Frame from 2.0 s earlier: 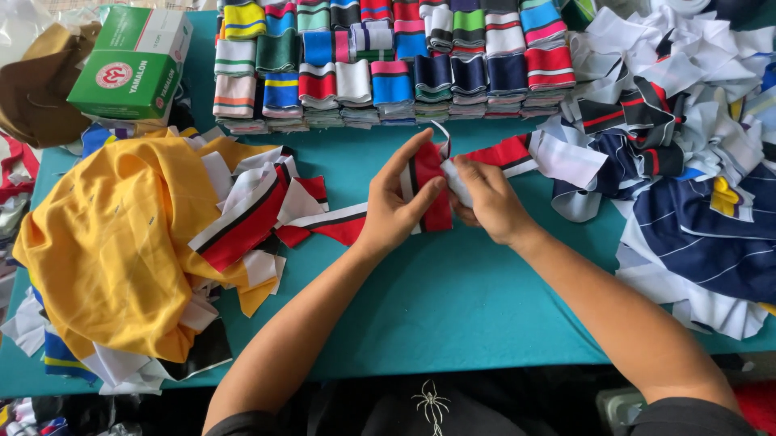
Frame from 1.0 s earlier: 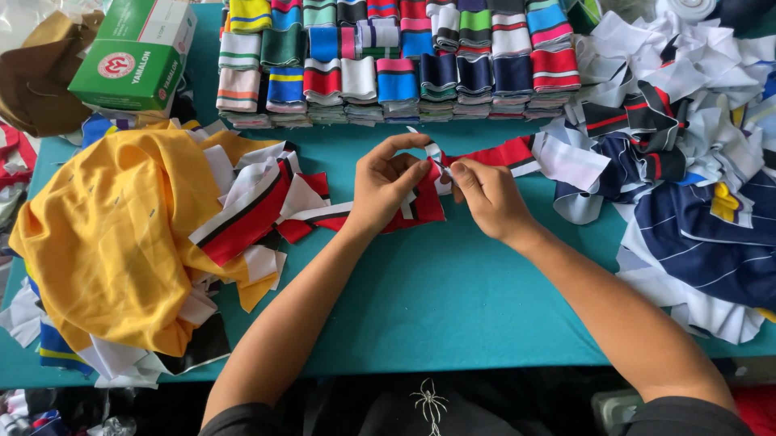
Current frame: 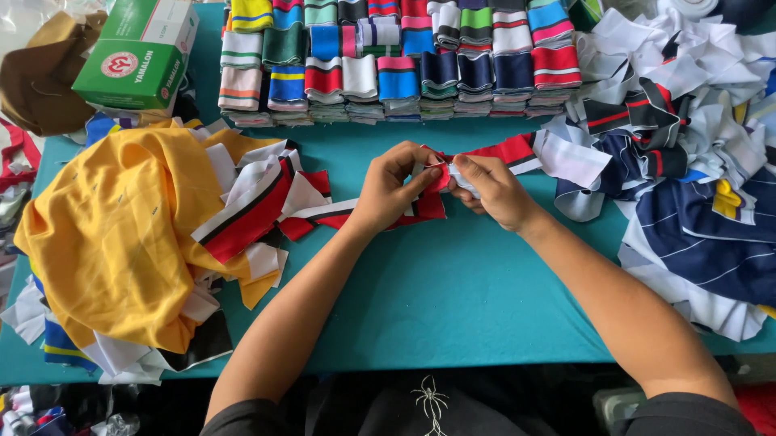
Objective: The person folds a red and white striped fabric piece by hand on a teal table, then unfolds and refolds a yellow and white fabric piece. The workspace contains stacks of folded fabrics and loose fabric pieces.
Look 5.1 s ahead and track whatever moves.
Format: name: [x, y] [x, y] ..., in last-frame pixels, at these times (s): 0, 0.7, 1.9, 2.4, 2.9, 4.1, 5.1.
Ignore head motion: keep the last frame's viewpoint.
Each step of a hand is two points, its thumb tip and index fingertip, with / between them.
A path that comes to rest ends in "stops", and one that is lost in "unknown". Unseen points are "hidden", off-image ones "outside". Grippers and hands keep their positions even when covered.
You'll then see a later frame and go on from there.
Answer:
red, black and white striped fabric strip: [346, 214] [347, 215] [367, 147] [224, 111] [264, 186] stops
red, black and white striped fabric strip: [515, 153] [523, 151] [466, 231] [466, 233] [459, 244] [285, 160] [301, 190]
yellow pinstriped fabric with white border: [121, 236] [121, 236] [121, 236] [121, 236] [121, 236] [121, 236] [178, 196]
white-handled thread snips: [461, 179] [470, 167] [516, 122] [507, 134] [481, 160] [486, 154] [478, 158]
left hand: [436, 170]/[438, 165] [444, 171]/[439, 166] [362, 127]/[368, 115] [242, 97]/[221, 98] [470, 236]/[463, 139] [186, 131]/[227, 125] [99, 124]/[101, 112]
right hand: [458, 155]/[451, 190] [436, 183]/[442, 160] [497, 115]/[510, 135] [486, 124]/[498, 137] [455, 170]/[458, 176] [471, 147]/[467, 158] [460, 150]/[465, 166]

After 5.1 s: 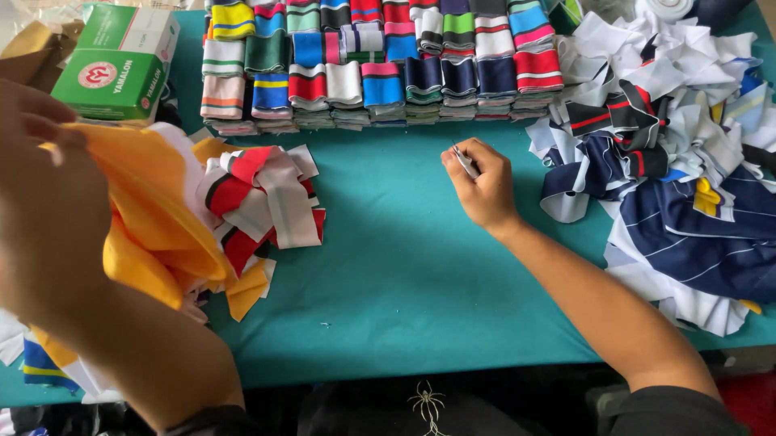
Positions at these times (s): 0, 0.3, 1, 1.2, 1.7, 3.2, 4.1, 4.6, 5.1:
yellow pinstriped fabric with white border: [148, 212] [192, 248] [454, 219] [461, 213] [444, 222] [419, 223] [391, 164] [387, 166] [394, 198]
white-handled thread snips: [466, 162] [426, 213] hidden hidden hidden [510, 159] hidden hidden hidden
left hand: [64, 137]/[66, 124] [381, 224]/[400, 204] [309, 219]/[323, 191] [277, 212]/[277, 191] [269, 177]/[261, 143] [360, 161]/[359, 134] [163, 121]/[157, 91] [99, 95]/[109, 74] [113, 135]/[125, 143]
right hand: [448, 154]/[453, 170] [409, 264]/[389, 168] [590, 96]/[581, 87] [592, 98]/[592, 86] [546, 106]/[555, 93] [472, 180]/[496, 172] unknown

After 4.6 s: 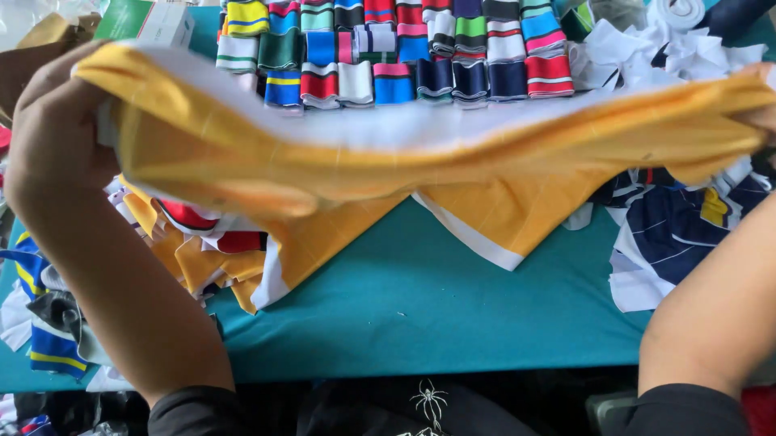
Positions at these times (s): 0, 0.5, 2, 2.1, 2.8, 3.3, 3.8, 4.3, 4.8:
yellow pinstriped fabric with white border: [406, 163] [408, 196] [405, 175] [407, 176] [417, 207] [420, 209] [418, 197] [414, 189] [420, 193]
white-handled thread snips: hidden hidden [633, 153] [621, 163] [649, 223] [700, 174] [620, 210] [709, 185] [704, 184]
left hand: [120, 83]/[130, 63] [130, 124]/[141, 133] [179, 180]/[187, 160] [256, 192]/[254, 167] [312, 263]/[317, 246] [153, 200]/[153, 203] [179, 213]/[150, 215] [166, 219]/[154, 204] [214, 217]/[221, 229]

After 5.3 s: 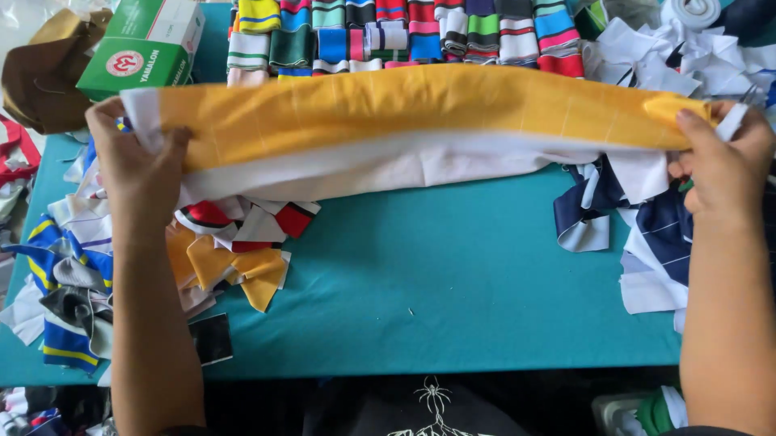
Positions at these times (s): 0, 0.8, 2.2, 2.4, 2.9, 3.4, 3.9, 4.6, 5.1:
yellow pinstriped fabric with white border: [418, 127] [421, 151] [425, 163] [425, 160] [423, 162] [427, 165] [426, 165] [426, 160] [432, 142]
white-handled thread snips: [731, 121] [738, 140] [748, 144] [663, 169] [465, 227] [466, 233] [467, 234] [472, 231] [462, 203]
left hand: [178, 125]/[129, 108] [151, 139]/[147, 118] [161, 161]/[134, 126] [186, 137]/[169, 117] [418, 220]/[418, 218] [424, 226]/[419, 225] [426, 242]/[411, 234] [433, 214]/[440, 208] [428, 147]/[417, 153]
right hand: [689, 109]/[710, 112] [701, 125]/[710, 122] [720, 137]/[743, 127] unknown

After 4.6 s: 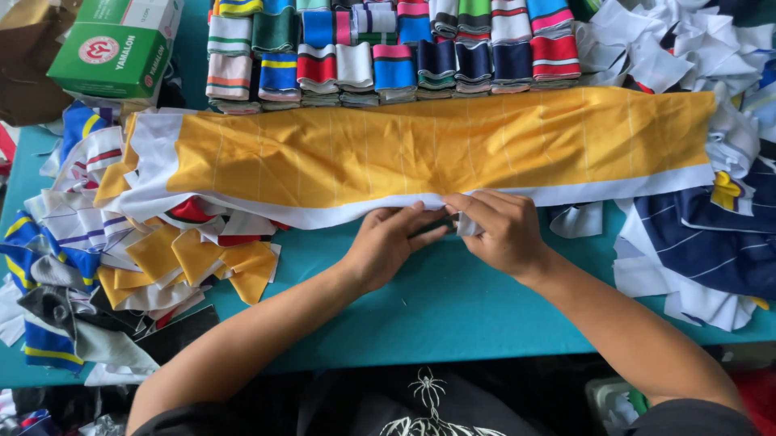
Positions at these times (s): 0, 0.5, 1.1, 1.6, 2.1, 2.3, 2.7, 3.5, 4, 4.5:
yellow pinstriped fabric with white border: [418, 151] [424, 133] [423, 133] [424, 137] [427, 140] stops
white-handled thread snips: [466, 223] [455, 195] [443, 200] [457, 206] stops
left hand: [426, 207]/[433, 200] [420, 138]/[409, 144] [432, 150]/[427, 169] [444, 168]/[430, 176] [451, 182]/[434, 185] [451, 179]/[433, 180] [439, 185]/[425, 188] [456, 185]/[439, 191] [455, 179]/[439, 189] [452, 177]/[436, 182]
right hand: [453, 206]/[442, 201] [431, 196]/[432, 194] [432, 203]/[423, 198] [468, 184]/[435, 191] [471, 186]/[440, 200] [467, 188]/[442, 204] [465, 188]/[442, 208] [475, 183]/[447, 203] stops

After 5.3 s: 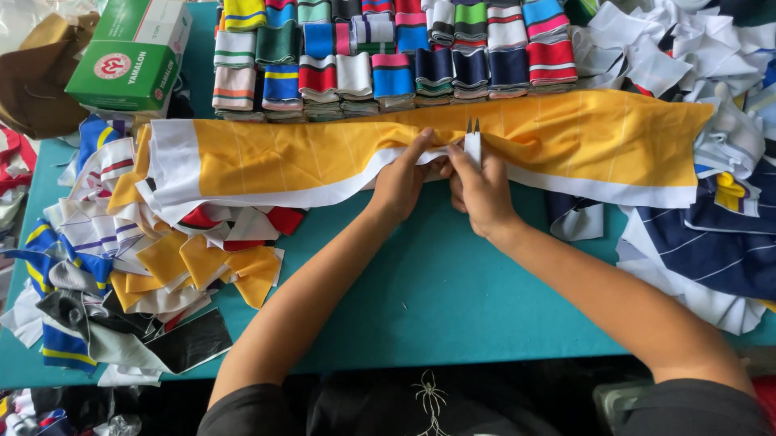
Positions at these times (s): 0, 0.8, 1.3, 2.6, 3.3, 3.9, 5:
yellow pinstriped fabric with white border: [424, 127] [430, 123] [432, 125] [429, 131] [429, 132] [433, 135] [436, 143]
white-handled thread snips: [473, 147] [455, 170] [466, 170] [468, 173] [471, 171] [474, 170] [479, 171]
left hand: [443, 118]/[429, 141] [460, 130]/[436, 153] [463, 147]/[460, 165] [465, 155]/[462, 173] [470, 159]/[468, 179] [473, 169]/[471, 187] [474, 178]/[477, 192]
right hand: [453, 139]/[445, 166] [466, 144]/[442, 194] [476, 153]/[451, 180] [478, 156]/[454, 183] [482, 151]/[460, 185] [484, 149]/[464, 184] [490, 146]/[465, 176]

